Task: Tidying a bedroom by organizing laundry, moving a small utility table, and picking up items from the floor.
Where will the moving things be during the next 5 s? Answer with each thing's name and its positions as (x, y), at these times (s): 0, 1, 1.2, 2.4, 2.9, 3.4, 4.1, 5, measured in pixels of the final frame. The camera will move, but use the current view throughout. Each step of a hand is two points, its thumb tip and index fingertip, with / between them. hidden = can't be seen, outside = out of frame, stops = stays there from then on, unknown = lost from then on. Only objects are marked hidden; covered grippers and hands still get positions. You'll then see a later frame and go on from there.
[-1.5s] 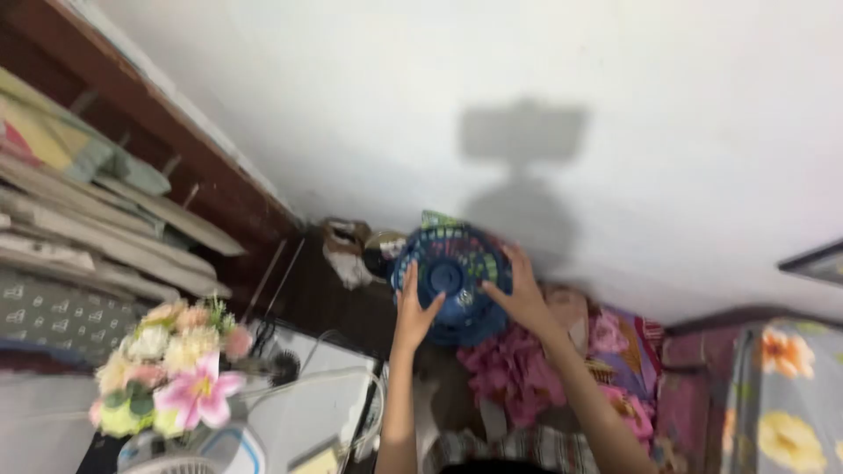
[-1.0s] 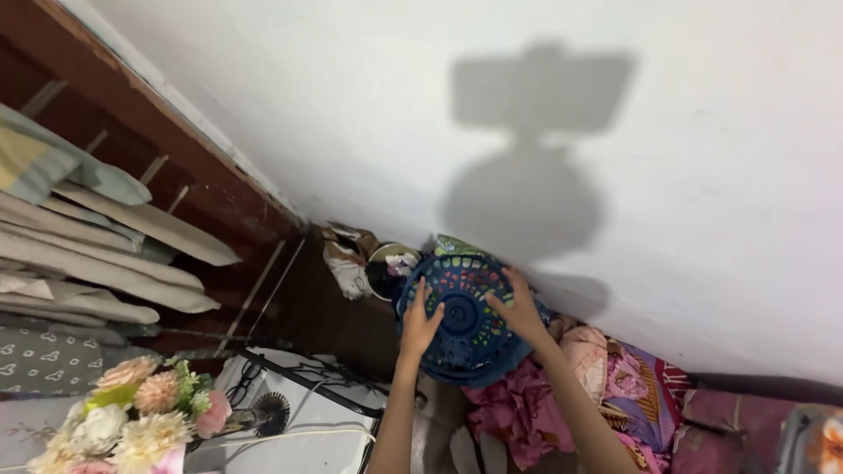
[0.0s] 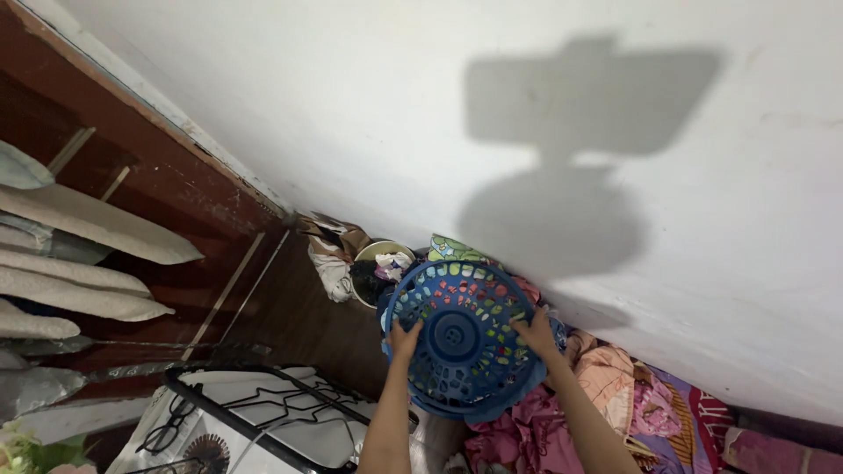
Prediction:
blue plastic laundry basket lid: (456, 336) (490, 349) (502, 392) outside outside outside outside hidden
left hand: (425, 316)/(399, 308) (415, 319)/(382, 297) (409, 359)/(381, 335) outside outside unknown
right hand: (509, 320)/(540, 301) (585, 304)/(603, 291) (608, 335)/(618, 318) outside outside outside outside unknown

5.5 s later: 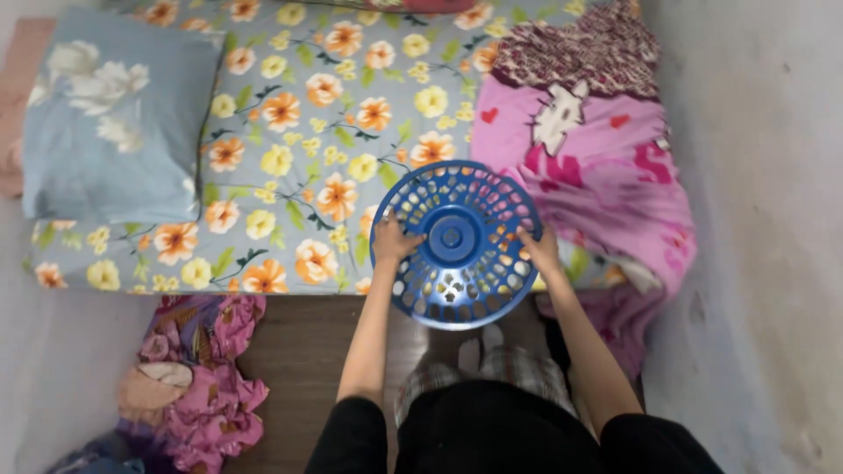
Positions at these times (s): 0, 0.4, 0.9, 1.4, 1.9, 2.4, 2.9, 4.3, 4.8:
blue plastic laundry basket lid: (453, 241) (418, 225) (414, 220) (433, 201) hidden hidden hidden hidden hidden
pile of multicolored clothes: (92, 461) (92, 461) (92, 461) (92, 461) (92, 461) (92, 461) (92, 461) outside outside
left hand: (426, 242)/(391, 209) (396, 232)/(354, 219) (395, 230)/(361, 218) (321, 313)/(288, 318) (233, 445)/(203, 473) outside outside outside outside
right hand: (518, 228)/(525, 224) (461, 201)/(487, 174) (440, 192)/(450, 170) (356, 229)/(347, 208) (216, 369)/(194, 352) (97, 462)/(65, 455) outside outside outside

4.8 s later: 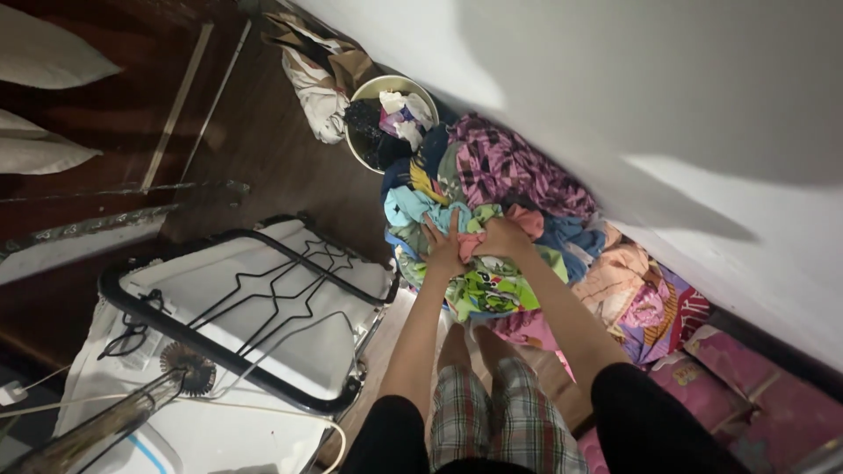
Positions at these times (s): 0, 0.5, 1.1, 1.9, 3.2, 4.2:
pile of multicolored clothes: (487, 217) (494, 230) (495, 224) (501, 238) (484, 222) (486, 222)
left hand: (472, 267)/(455, 209) (462, 256)/(451, 214) (455, 266)/(446, 207) (462, 267)/(450, 221) (434, 253)/(403, 201) (452, 259)/(411, 217)
right hand: (476, 255)/(490, 241) (467, 262)/(479, 251) (450, 180)/(444, 146) (452, 202)/(456, 164) (447, 269)/(432, 220) (455, 258)/(450, 217)

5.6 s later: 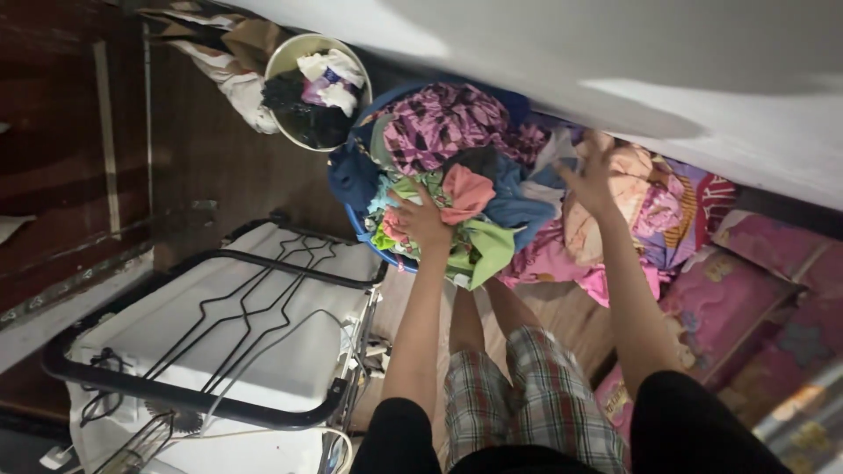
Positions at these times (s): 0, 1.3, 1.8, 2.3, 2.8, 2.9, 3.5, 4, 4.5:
left hand: (442, 220)/(410, 177) (476, 256)/(403, 216) (463, 249)/(443, 206) (476, 276)/(457, 256) (489, 271)/(483, 271) (483, 272)/(478, 271) (467, 247)/(406, 212) (403, 204)/(366, 173) (412, 199)/(372, 165)
right hand: (555, 164)/(581, 137) (514, 226)/(539, 183) (506, 230)/(521, 198) (511, 236)/(532, 203) (485, 257)/(490, 242) (481, 245)/(487, 238) (524, 168)/(533, 156) (443, 136)/(448, 94) (441, 129)/(450, 89)

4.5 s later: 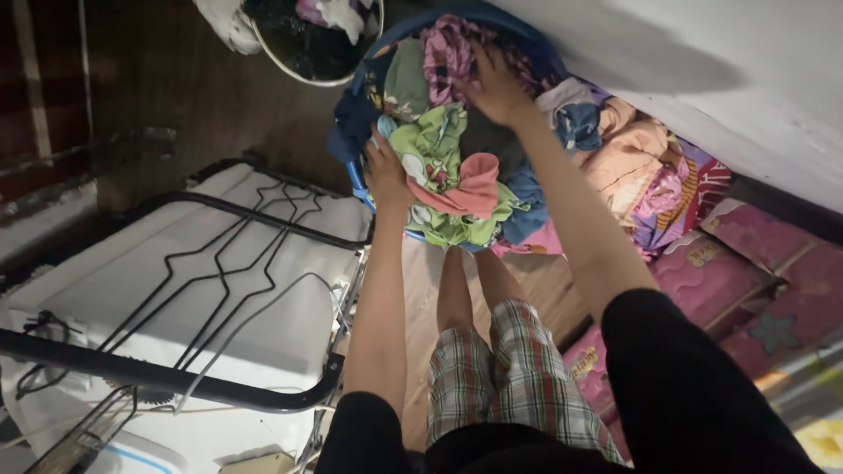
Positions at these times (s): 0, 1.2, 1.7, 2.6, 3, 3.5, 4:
bundle of pink and peach bedding: (635, 171) (635, 171) (635, 171) (529, 210) (522, 256) (577, 312) (591, 412)
pile of multicolored clothes: (461, 132) (416, 139) stops
left hand: (413, 168)/(372, 123) (534, 294)/(508, 253) (565, 210)/(549, 170) (535, 210)/(519, 198) (505, 262)/(504, 257) (551, 313)/(538, 295) (534, 371)/(512, 342)
right hand: (456, 89)/(473, 41) (689, 299)/(708, 284) (680, 228)/(717, 216) (531, 233)/(528, 230) (531, 270)/(529, 266) (595, 325)/(589, 310) (624, 471)/(637, 441)

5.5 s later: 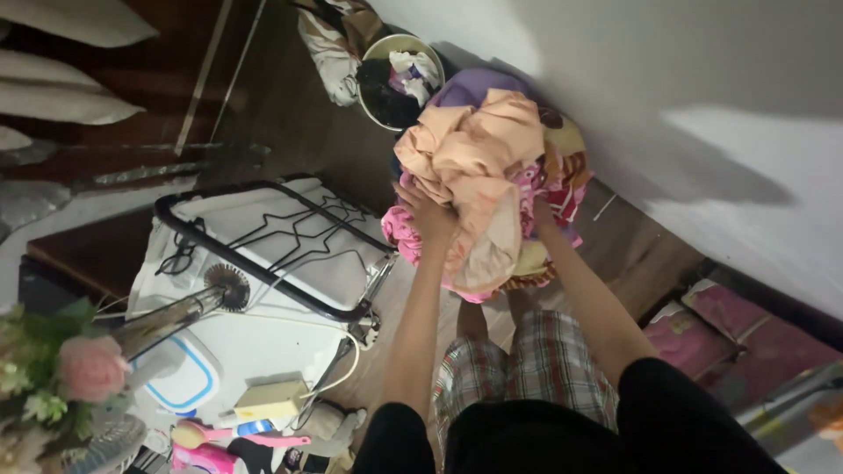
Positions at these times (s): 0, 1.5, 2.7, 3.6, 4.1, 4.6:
bundle of pink and peach bedding: (485, 184) (496, 198) (493, 177) (486, 183) (479, 185) (484, 177)
left hand: (455, 202)/(415, 181) (489, 205)/(456, 175) (483, 230)/(412, 210) (469, 238)/(407, 218) (465, 275)/(467, 268) (478, 249)/(474, 237)
right hand: (528, 201)/(526, 201) (497, 150)/(495, 127) (520, 200)/(560, 157) (533, 213)/(559, 183) (555, 248)/(549, 250) (537, 230)/(519, 228)

